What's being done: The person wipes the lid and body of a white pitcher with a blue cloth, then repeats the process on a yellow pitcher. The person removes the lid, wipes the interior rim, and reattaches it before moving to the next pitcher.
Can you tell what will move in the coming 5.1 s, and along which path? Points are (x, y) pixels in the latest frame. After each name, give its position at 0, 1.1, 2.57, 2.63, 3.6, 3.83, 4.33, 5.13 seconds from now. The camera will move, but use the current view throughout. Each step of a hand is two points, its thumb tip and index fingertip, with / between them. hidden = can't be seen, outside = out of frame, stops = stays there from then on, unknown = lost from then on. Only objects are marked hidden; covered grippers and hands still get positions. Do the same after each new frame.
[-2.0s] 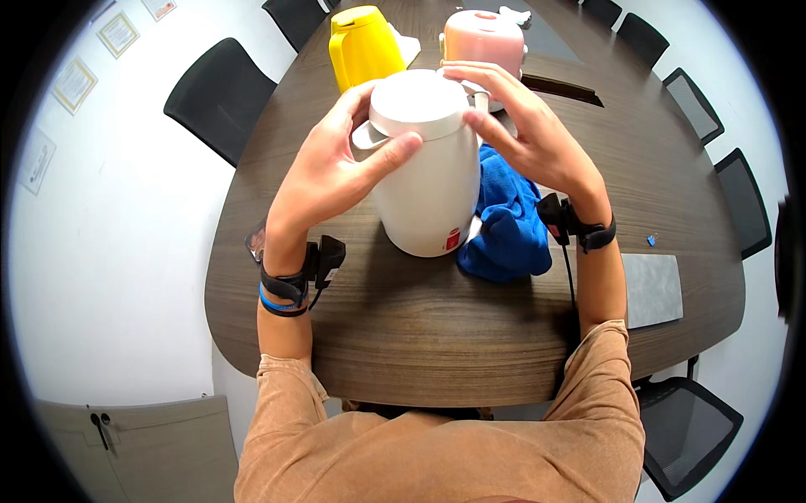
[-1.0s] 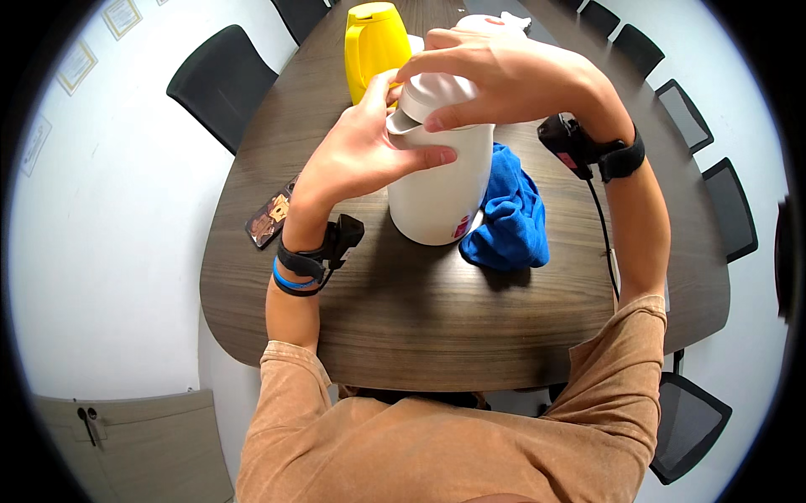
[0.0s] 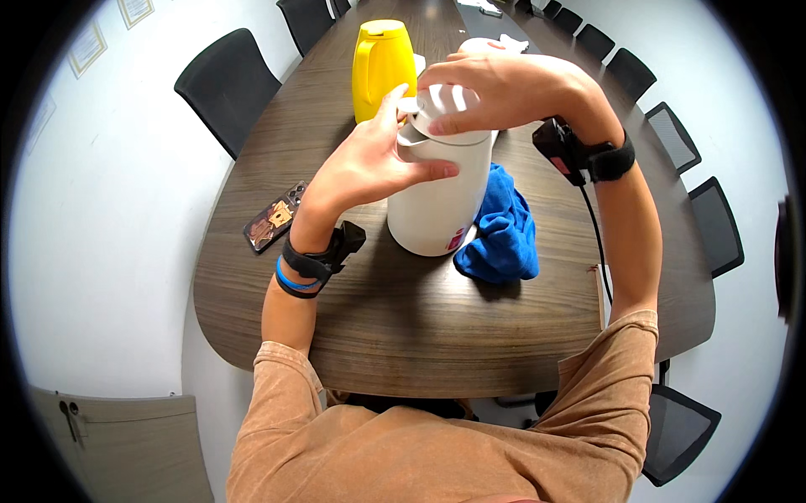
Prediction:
white pitcher: (438, 189) (439, 190) (435, 174) (438, 174) (440, 161) stops
white pitcher lid with black stopper: (447, 107) (446, 108) (441, 93) (445, 97) (466, 260) (459, 262) (446, 272) (429, 251)
blue cloth: (502, 233) (502, 233) (502, 233) (502, 233) (502, 233) (502, 233) (496, 227) (457, 226)
left hand: (453, 174)/(418, 95) (457, 174)/(418, 93) (452, 146)/(408, 79) (450, 145)/(409, 80) (454, 295)/(485, 210) (455, 286)/(470, 222) (432, 293)/(453, 244) (426, 289)/(447, 224)
right hand: (442, 131)/(423, 85) (441, 140)/(418, 91) (457, 115)/(414, 71) (454, 119)/(413, 74) (472, 293)/(478, 253) (489, 278)/(476, 219) (512, 270)/(484, 235) (467, 288)/(460, 252)

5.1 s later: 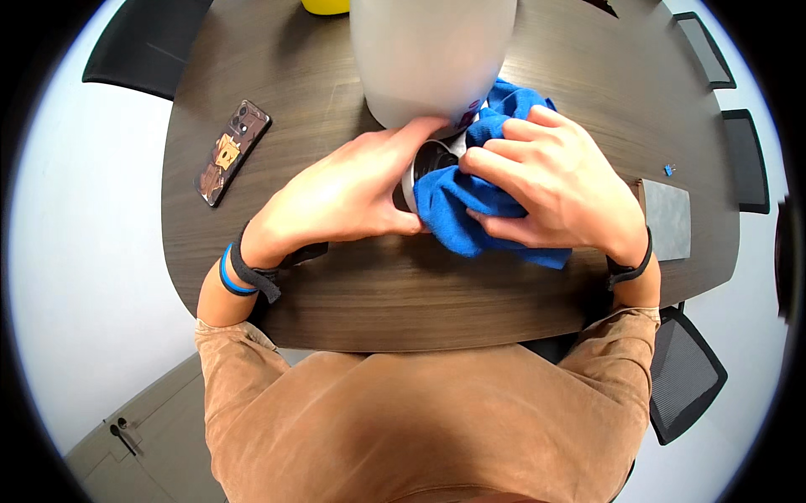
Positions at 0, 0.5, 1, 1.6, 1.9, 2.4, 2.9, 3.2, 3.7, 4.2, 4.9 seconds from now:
white pitcher lid with black stopper: (428, 166) (424, 171) (430, 187) (447, 152) (459, 147) (471, 173) (486, 202) (469, 196) (459, 178) (446, 172) (444, 181)
blue cloth: (485, 195) (480, 173) (496, 192) (515, 189) (511, 203) (518, 221) (545, 196) (524, 207) (519, 207) (518, 208) (521, 215)
left hand: (430, 220)/(452, 123) (418, 219)/(455, 119) (399, 223)/(466, 129) (424, 221)/(452, 76) (440, 218)/(456, 79) (441, 221)/(484, 129) (475, 262)/(492, 132) (459, 254)/(481, 143) (446, 242)/(462, 132) (440, 224)/(445, 126) (441, 234)/(452, 132)
right hand: (486, 215)/(474, 168) (495, 179)/(483, 151) (504, 159)/(493, 138) (519, 160)/(525, 148) (516, 203)/(525, 188) (516, 221)/(531, 206) (534, 127)/(544, 109) (499, 129)/(505, 107) (481, 164)/(471, 137) (501, 178)/(498, 154) (506, 167)/(500, 138)

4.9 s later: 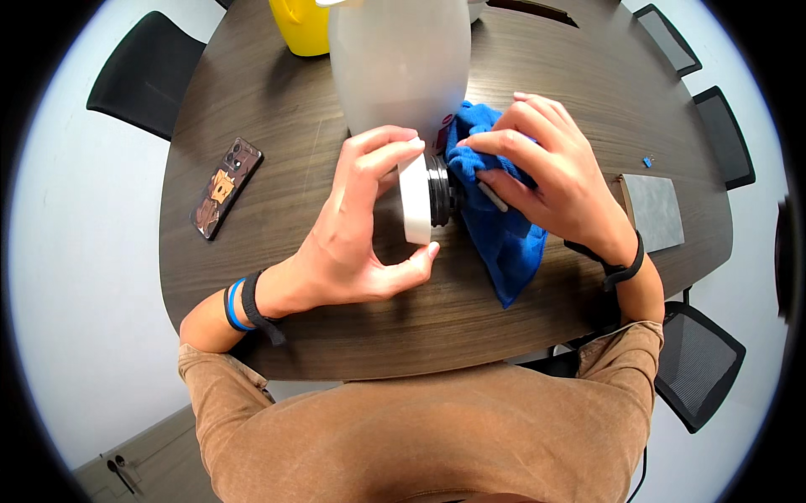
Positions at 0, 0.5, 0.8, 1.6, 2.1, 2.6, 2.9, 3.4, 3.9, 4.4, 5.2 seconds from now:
white pitcher lid with black stopper: (424, 192) (435, 208) (427, 181) (422, 192) (427, 181) (420, 178) (417, 170) (442, 215) (420, 178) (416, 171) (425, 208)
blue cloth: (501, 211) (503, 213) (504, 234) (498, 214) (499, 224) (499, 209) (498, 209) (504, 212) (504, 204) (494, 218) (494, 220)
left hand: (429, 249)/(426, 142) (432, 268)/(431, 151) (430, 244)/(411, 134) (407, 235)/(443, 159) (428, 245)/(415, 132) (423, 235)/(398, 137) (421, 223)/(404, 143) (428, 257)/(452, 201) (424, 236)/(399, 135) (420, 226)/(398, 126) (424, 250)/(449, 179)
right hand: (483, 175)/(473, 146) (483, 178)/(464, 155) (469, 206)/(475, 194) (488, 165)/(489, 147) (472, 197)/(461, 140) (478, 228)/(466, 182) (484, 234)/(467, 192) (498, 172)/(466, 125) (477, 204)/(464, 163) (513, 239)/(476, 214) (504, 206)/(494, 199)

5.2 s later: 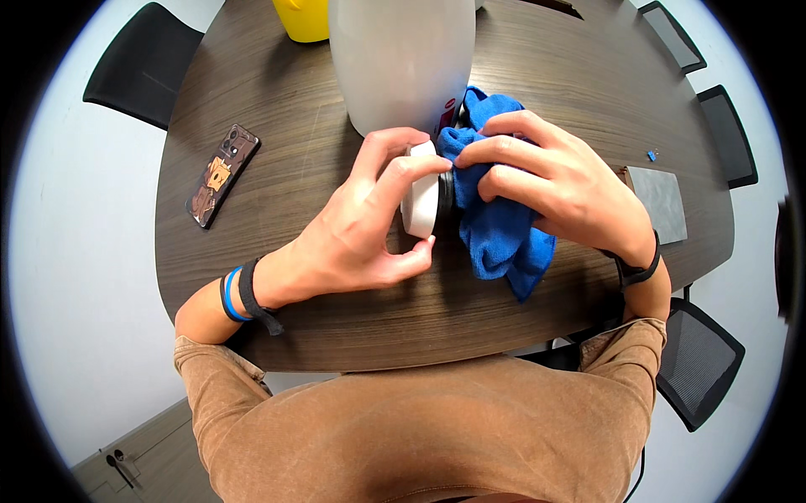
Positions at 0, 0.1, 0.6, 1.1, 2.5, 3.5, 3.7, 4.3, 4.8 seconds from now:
white pitcher lid with black stopper: (426, 194) (423, 194) (434, 200) (442, 216) (432, 185) (446, 196) (441, 177) (430, 183) (447, 212)
blue cloth: (497, 207) (498, 207) (506, 199) (504, 192) (510, 213) (513, 213) (495, 232) (499, 238) (519, 226)
left hand: (424, 238)/(451, 164) (421, 236)/(450, 164) (425, 247)/(446, 157) (435, 262)/(458, 166) (439, 238)/(451, 151) (440, 242)/(465, 170) (446, 249)/(435, 147) (442, 246)/(452, 155) (442, 261)/(469, 204)
right hand: (508, 194)/(498, 186) (505, 190)/(495, 183) (517, 194)/(493, 161) (527, 194)/(493, 149) (515, 239)/(491, 179) (496, 204)/(458, 119) (479, 219)/(459, 163) (514, 218)/(498, 197) (486, 204)/(453, 137)

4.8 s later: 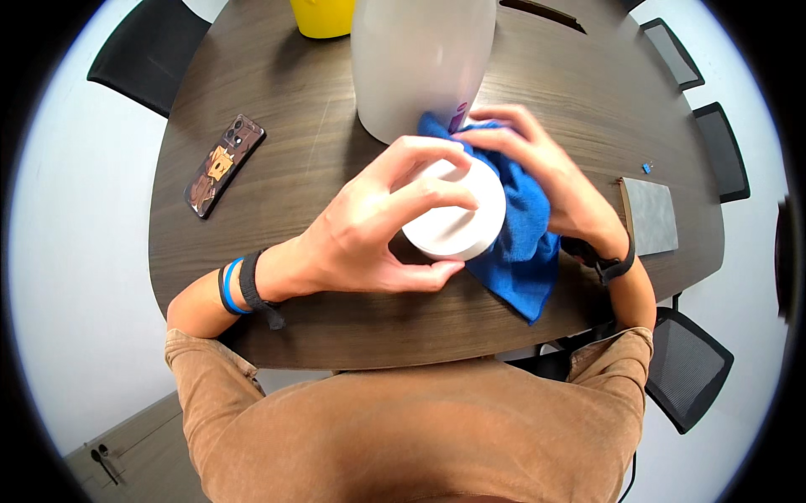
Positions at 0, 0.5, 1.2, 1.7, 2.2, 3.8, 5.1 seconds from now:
white pitcher lid with black stopper: (455, 211) (463, 228) (425, 218) (442, 197) (444, 193) (433, 188) (433, 192)
blue cloth: (521, 229) (527, 241) (491, 216) (502, 227) (500, 224) stops
left hand: (446, 260)/(478, 204) (447, 272)/(485, 172) (443, 254)/(442, 143) (440, 246)/(452, 144) (436, 240)/(451, 135) (422, 227)/(444, 135) (422, 233)/(437, 151)
right hand: (489, 207)/(462, 140) (498, 236)/(476, 182) (513, 243)/(469, 212) (516, 242)/(502, 214) (513, 234)/(493, 193) (509, 218)/(464, 164) (517, 223)/(465, 170)

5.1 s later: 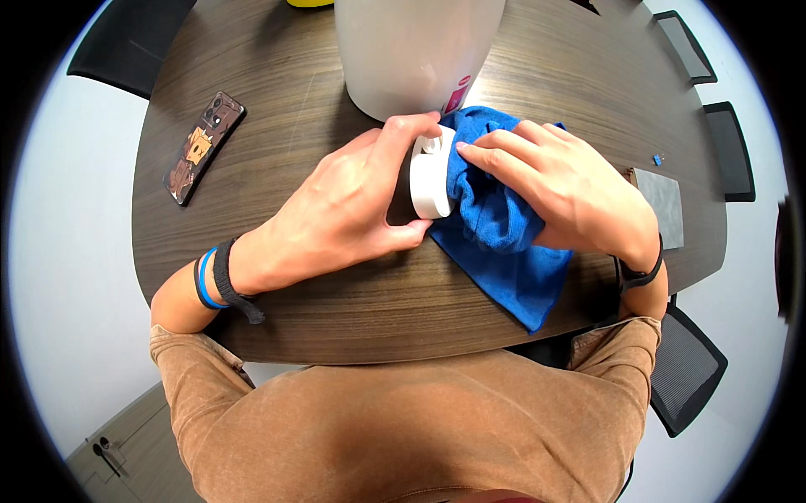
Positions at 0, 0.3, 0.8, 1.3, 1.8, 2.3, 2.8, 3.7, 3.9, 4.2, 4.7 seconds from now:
white pitcher lid with black stopper: (431, 175) (428, 181) (426, 180) (424, 184) (429, 176) (446, 158) (446, 177) (453, 178) (444, 170) (441, 178) (426, 158)
blue cloth: (499, 214) (497, 216) (497, 218) (494, 222) (502, 215) (513, 216) (519, 207) (518, 217) (513, 223) (516, 237) (507, 236)
left hand: (418, 219)/(437, 129) (421, 216)/(448, 129) (419, 217)/(448, 130) (416, 218)/(449, 129) (420, 217)/(442, 124) (423, 206)/(444, 116) (424, 219)/(454, 114) (428, 223)/(469, 130) (433, 216)/(455, 113) (433, 223)/(463, 130) (420, 200)/(431, 106)
right hand: (523, 210)/(468, 151) (522, 212)/(455, 152) (521, 212)/(453, 156) (512, 213)/(446, 168) (503, 232)/(460, 216) (552, 216)/(497, 174) (552, 204)/(488, 124) (533, 205)/(484, 146) (528, 214)/(478, 177) (537, 235)/(486, 190) (519, 243)/(462, 221)

